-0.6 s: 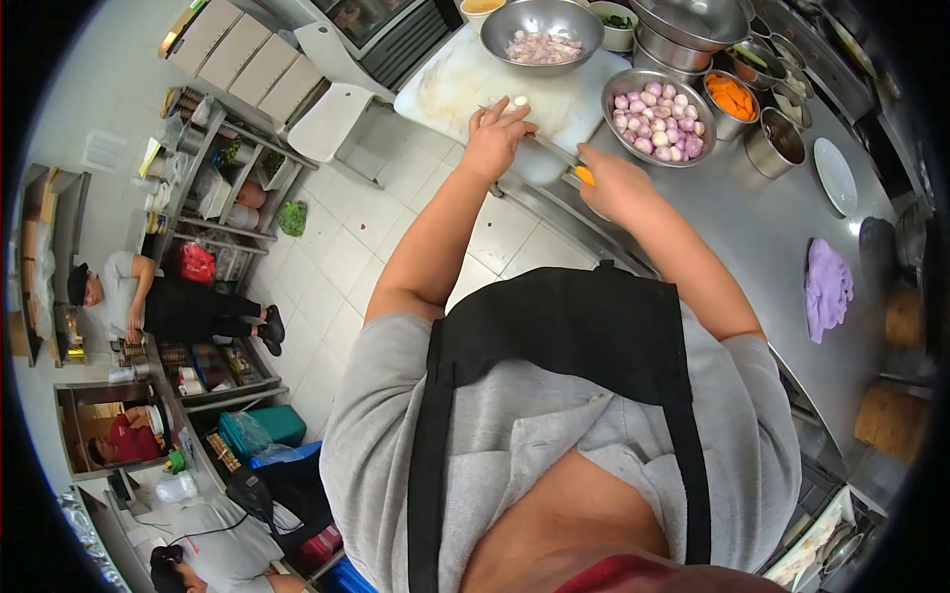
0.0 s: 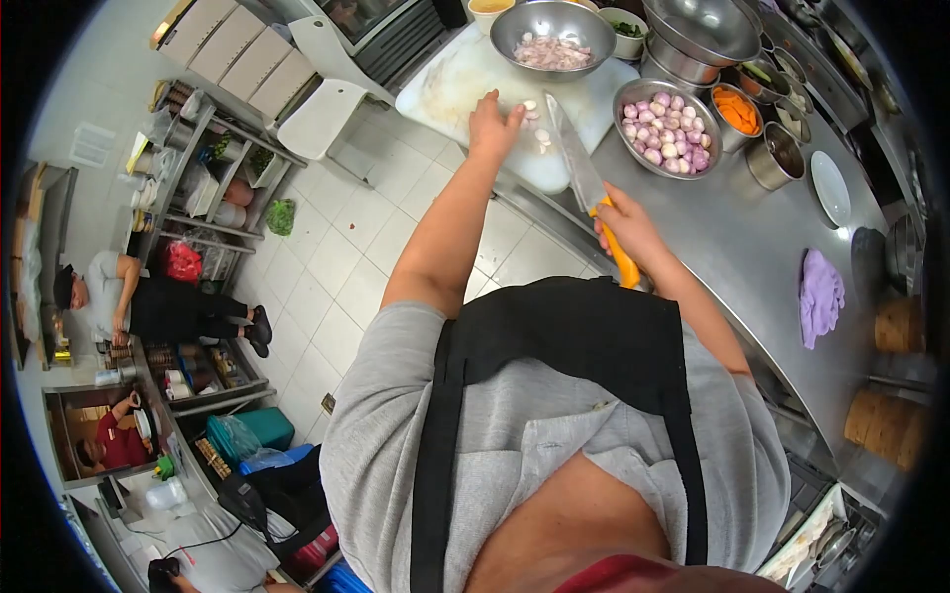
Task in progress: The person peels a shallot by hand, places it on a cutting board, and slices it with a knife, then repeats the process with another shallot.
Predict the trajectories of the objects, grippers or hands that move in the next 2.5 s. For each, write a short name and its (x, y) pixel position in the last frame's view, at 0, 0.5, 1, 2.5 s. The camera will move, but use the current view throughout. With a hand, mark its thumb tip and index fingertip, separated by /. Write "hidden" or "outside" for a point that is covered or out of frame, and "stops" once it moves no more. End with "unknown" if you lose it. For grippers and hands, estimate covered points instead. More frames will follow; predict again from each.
chef's knife with yellow handle: (591, 190) (527, 171) (531, 159) (739, 156)
left hand: (520, 105)/(494, 89) (537, 105)/(493, 83) (502, 76)/(483, 64) (651, 107)/(663, 95)
right hand: (599, 205)/(601, 180) (529, 180)/(536, 156) (538, 173)/(534, 145) (747, 193)/(745, 152)

